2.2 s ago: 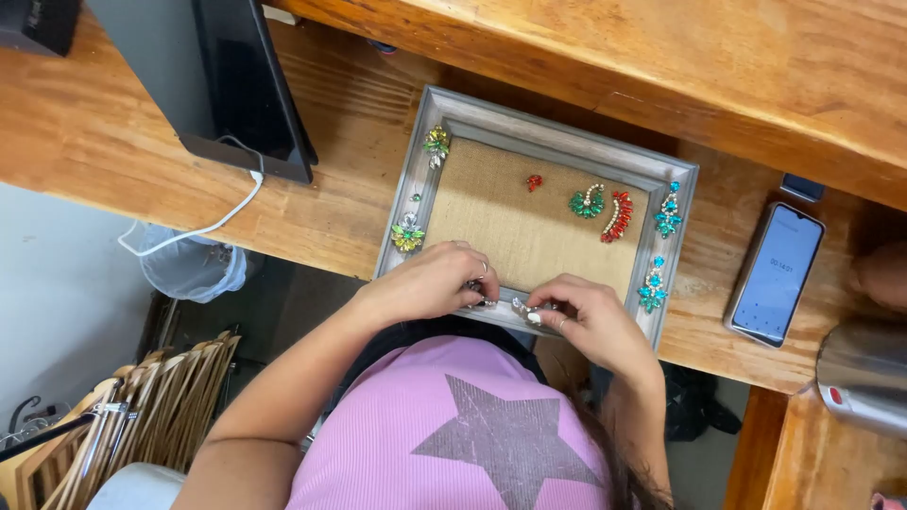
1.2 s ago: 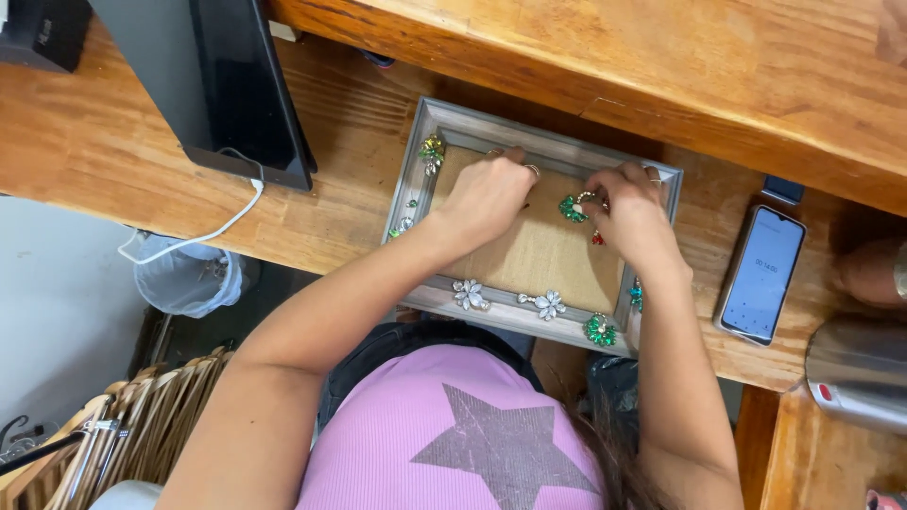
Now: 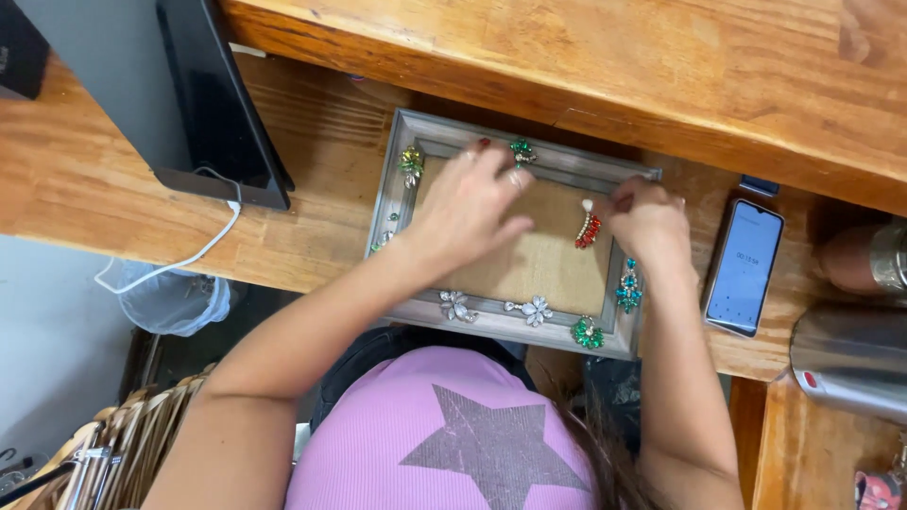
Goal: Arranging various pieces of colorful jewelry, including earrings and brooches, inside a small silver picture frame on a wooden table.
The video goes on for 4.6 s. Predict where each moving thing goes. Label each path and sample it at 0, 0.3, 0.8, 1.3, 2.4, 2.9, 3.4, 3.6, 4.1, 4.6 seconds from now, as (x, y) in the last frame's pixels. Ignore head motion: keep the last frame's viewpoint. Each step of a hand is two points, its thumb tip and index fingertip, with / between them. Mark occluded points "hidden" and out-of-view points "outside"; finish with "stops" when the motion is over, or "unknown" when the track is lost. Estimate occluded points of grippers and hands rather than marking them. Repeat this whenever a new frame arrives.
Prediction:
yellow-green crystal earring: (411, 164) (411, 164) (411, 164) (409, 168) (450, 187) stops
clear crystal flower earring: (455, 306) (455, 306) (455, 306) (455, 306) (455, 306) (455, 306) (455, 306) (456, 307) (463, 310) (434, 277)
clear crystal flower earring: (534, 310) (534, 310) (534, 310) (534, 310) (534, 310) (531, 310) (529, 314) (533, 296) (493, 204) (493, 208)
curved red crystal earring: (588, 228) (591, 194) (574, 171) stops
left hand: (526, 222)/(523, 181) (508, 350)/(509, 317) (436, 281)/(425, 277) (405, 169)/(400, 151) (445, 188)/(449, 170) (398, 247)/(389, 223) (434, 291)/(434, 253) (448, 321)/(450, 279) (462, 324)/(460, 299) (435, 286)/(441, 270)
right hand: (607, 208)/(609, 202) (595, 206)/(590, 192) (582, 168)/(579, 151) (557, 267)/(562, 245) (547, 303)/(554, 280) (536, 311)/(539, 293) (532, 324)/(544, 308) (542, 299)/(546, 287) (490, 196)/(480, 186) (483, 195)/(477, 186)

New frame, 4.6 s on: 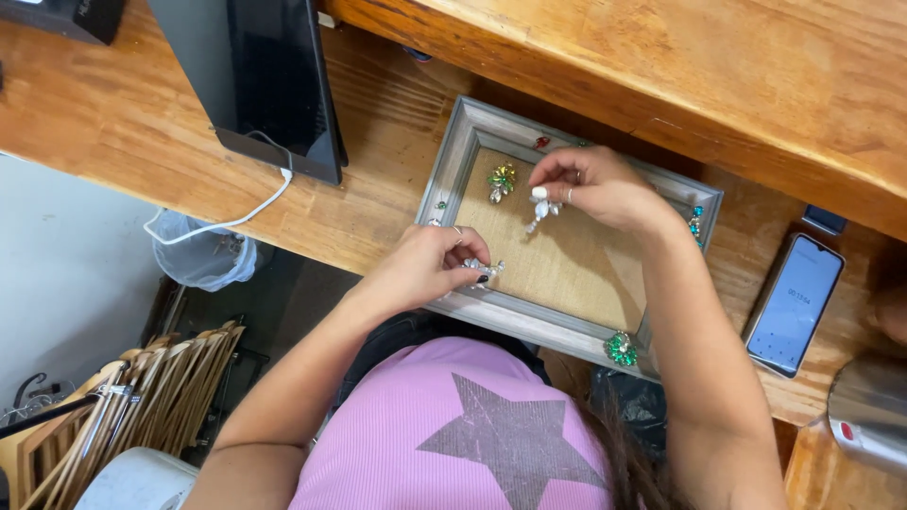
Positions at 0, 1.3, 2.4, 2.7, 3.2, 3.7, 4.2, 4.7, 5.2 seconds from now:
yellow-green crystal earring: hidden hidden (436, 222) (434, 239) (438, 245) (525, 270) (573, 270) stops
tiny green stud earring: (441, 205) (441, 205) (441, 205) (441, 205) (441, 205) (441, 205) (449, 207) (449, 204) (486, 228)
clear crystal flower earring: (479, 271) (499, 239) (506, 247) stops
clear crystal flower earring: (544, 208) (547, 178) stops
green fan-shaped earring: (621, 348) (621, 348) (611, 331) (539, 264) (530, 263) (534, 263) stops
left hand: (476, 280)/(484, 264) (492, 240)/(483, 236) (440, 222)/(440, 215) (433, 236)/(432, 219) (434, 261)/(423, 239) (509, 274)/(516, 264) (448, 214)/(452, 194) (442, 205)/(448, 190) (438, 200)/(445, 200)
right hand: (536, 193)/(532, 184) (604, 232)/(605, 211) (606, 334)/(614, 318) (538, 263)/(546, 239) (534, 259)/(552, 225) (535, 267)/(539, 249) (580, 263)/(582, 254) (589, 275)/(589, 262) (591, 274)/(590, 265)

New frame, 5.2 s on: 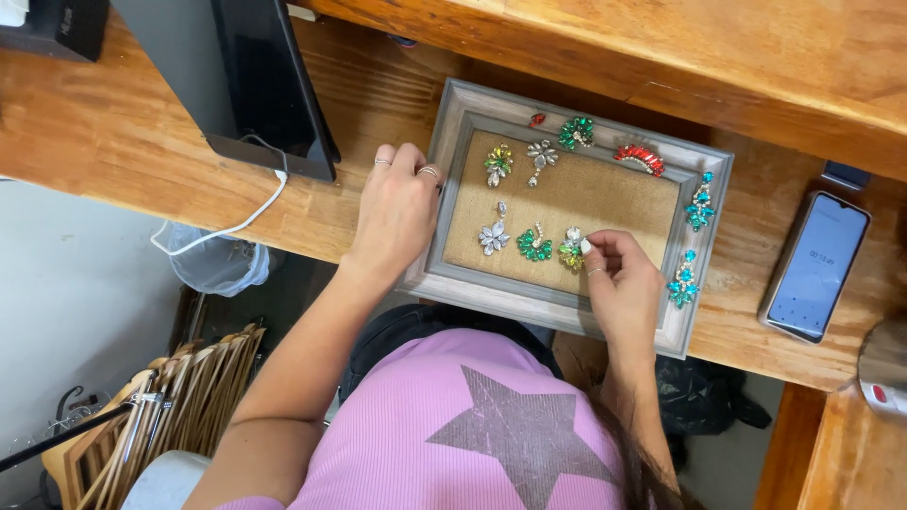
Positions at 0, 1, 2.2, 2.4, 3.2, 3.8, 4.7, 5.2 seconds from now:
tiny green stud earring: (477, 213) (566, 264) (600, 257) stops
curved red crystal earring: (639, 157) (639, 157) (639, 157) (639, 157) (639, 157) (639, 157) (632, 144) (562, 192)
turquoise drop earring: (683, 280) (683, 280) (683, 280) (674, 283) (638, 295) (633, 267) stops
left hand: (428, 189)/(435, 188) (551, 266)/(568, 252) (551, 311)/(572, 272) (547, 313)/(569, 273) (498, 276)/(512, 243) (522, 179)/(533, 169) (512, 243)/(515, 219) (516, 150)/(522, 133)
right hand: (591, 251)/(590, 243) (611, 255)/(613, 246) (607, 258)/(600, 248) (634, 253)/(643, 238) (646, 267)/(656, 262) (653, 250)/(653, 249) (642, 159)/(648, 148) (566, 197)/(572, 187)

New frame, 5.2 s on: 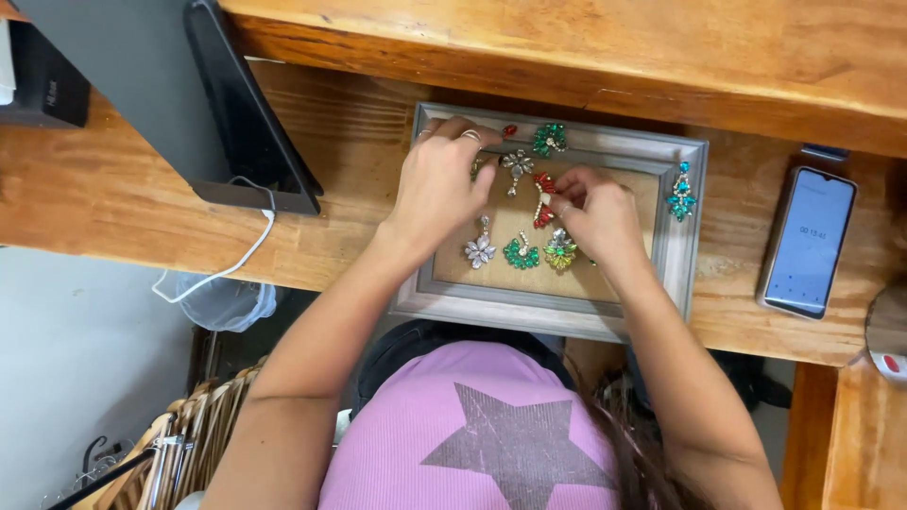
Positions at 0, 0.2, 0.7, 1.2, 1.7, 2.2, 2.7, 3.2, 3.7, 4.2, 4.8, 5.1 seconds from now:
green fan-shaped drop earring: (550, 139) (550, 139) (542, 133) (593, 195) (577, 180) stops
small red crystal earring: (510, 130) (509, 134) (496, 159) (481, 188) (465, 219) (480, 231) (473, 246) (470, 233) (464, 225) (459, 222) stops
turquoise drop earring: (682, 194) (682, 194) (682, 194) (682, 194) (682, 194) (679, 194) (648, 209) (629, 214) stops
left hand: (492, 164)/(497, 147) (495, 144)/(511, 129) (482, 131)/(513, 126) (481, 198)/(497, 190) (455, 224)/(466, 213) (469, 235)/(480, 225) (462, 250)/(474, 241) (460, 236)/(466, 225) (452, 223)/(464, 218) (453, 225)/(456, 203) (525, 298)/(511, 277) (499, 273)/(498, 262)
right hand: (550, 203)/(555, 191) (564, 186)/(569, 173) (534, 145)/(556, 139) (608, 194)/(608, 185) (593, 181)/(599, 170) (685, 182)/(697, 177) (658, 199)/(661, 193) (638, 192)/(638, 191) (651, 220)/(670, 206) (665, 251)/(675, 240) (624, 251)/(644, 252) (631, 256)/(642, 260)

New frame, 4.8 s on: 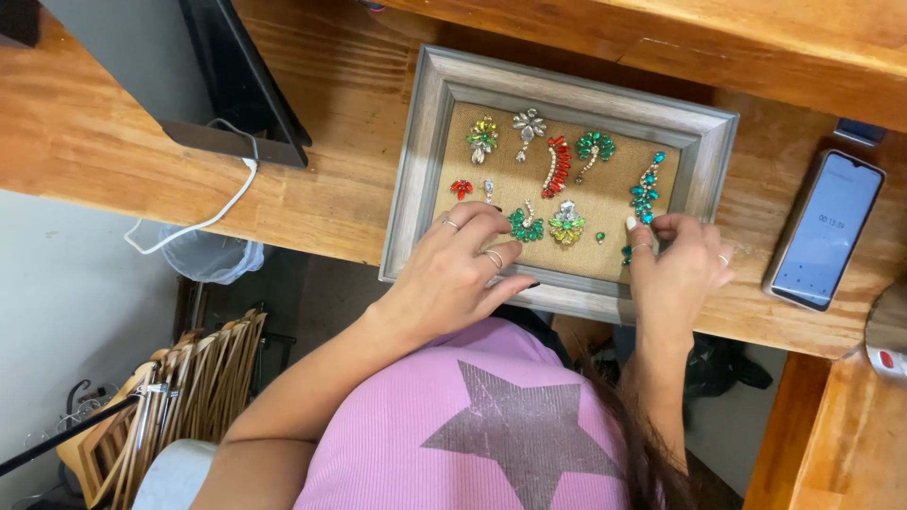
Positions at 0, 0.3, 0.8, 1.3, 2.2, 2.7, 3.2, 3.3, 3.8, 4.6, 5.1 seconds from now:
yellow-green crystal earring: (567, 224) (567, 224) (567, 224) (567, 224) (761, 219) (733, 196) stops
clear crystal flower earring: (489, 193) (489, 193) (491, 216) (442, 208) (377, 196) stops
small red crystal earring: (461, 188) (461, 188) (461, 188) (461, 188) (461, 188) (461, 188) (461, 188) (463, 188) (462, 187) (391, 133) (387, 141)
turquoise drop earring: (633, 245) (635, 252) (726, 256) stops
left hand: (532, 274)/(519, 250) (506, 245)/(506, 233) (490, 200)/(486, 176) (500, 199)/(498, 192) (366, 176)/(374, 160) (374, 177)/(375, 150) (465, 202)/(475, 176) (465, 197)/(474, 174) (462, 190)/(466, 182) (391, 140)/(390, 132) (384, 154)/(383, 139)
right hand: (637, 229)/(658, 231) (643, 235)/(654, 239) (745, 243)/(747, 243) (656, 230)/(672, 217) (777, 223)/(791, 218) (748, 197)/(748, 190) (648, 226)/(655, 220) (612, 236)/(624, 227) (709, 231)/(720, 229) (679, 239)/(687, 236) (522, 232)/(546, 216)

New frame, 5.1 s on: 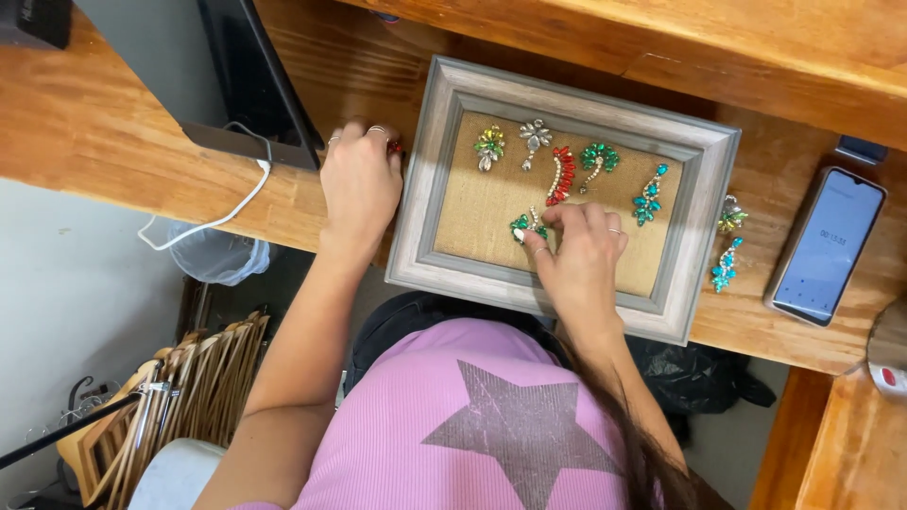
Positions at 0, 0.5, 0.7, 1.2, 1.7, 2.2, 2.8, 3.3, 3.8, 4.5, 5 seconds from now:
yellow-green crystal earring: (489, 146) (489, 146) (489, 146) (496, 142) (428, 177) (424, 194) (421, 190) (420, 186) hidden hidden hidden
clear crystal flower earring: (534, 137) (534, 137) (534, 137) (534, 137) (534, 137) (534, 137) (534, 137) (494, 130) (458, 123) (444, 120) (444, 120)
green fan-shaped earring: (529, 227) (663, 206) (718, 203) (698, 207) stops
green fan-shaped drop earring: (599, 159) (599, 159) (599, 159) (599, 159) (599, 159) (599, 159) (599, 159) (599, 159) (598, 154) (583, 130) (621, 119)
curved red crystal earring: (561, 174) (561, 174) (561, 174) (561, 174) (561, 174) (566, 186) (515, 290) stops
left hand: (391, 159)/(391, 144) (390, 158)/(391, 131) (391, 156)/(402, 120) (498, 170)/(493, 151) (434, 192)/(435, 157) (430, 206)/(432, 179) (501, 174)/(510, 155) (527, 150)/(542, 141) (435, 134)/(460, 116) (488, 172)/(495, 168) (475, 213)/(483, 205)
right hand: (525, 237)/(549, 223) (675, 211)/(691, 209) (739, 216)/(740, 209) (713, 210)/(734, 199) (604, 189)/(614, 183) (581, 192)/(591, 188) (533, 287)/(535, 284) (607, 233)/(612, 228) (593, 166)/(623, 132) (592, 122)/(600, 102) (677, 127)/(684, 112)

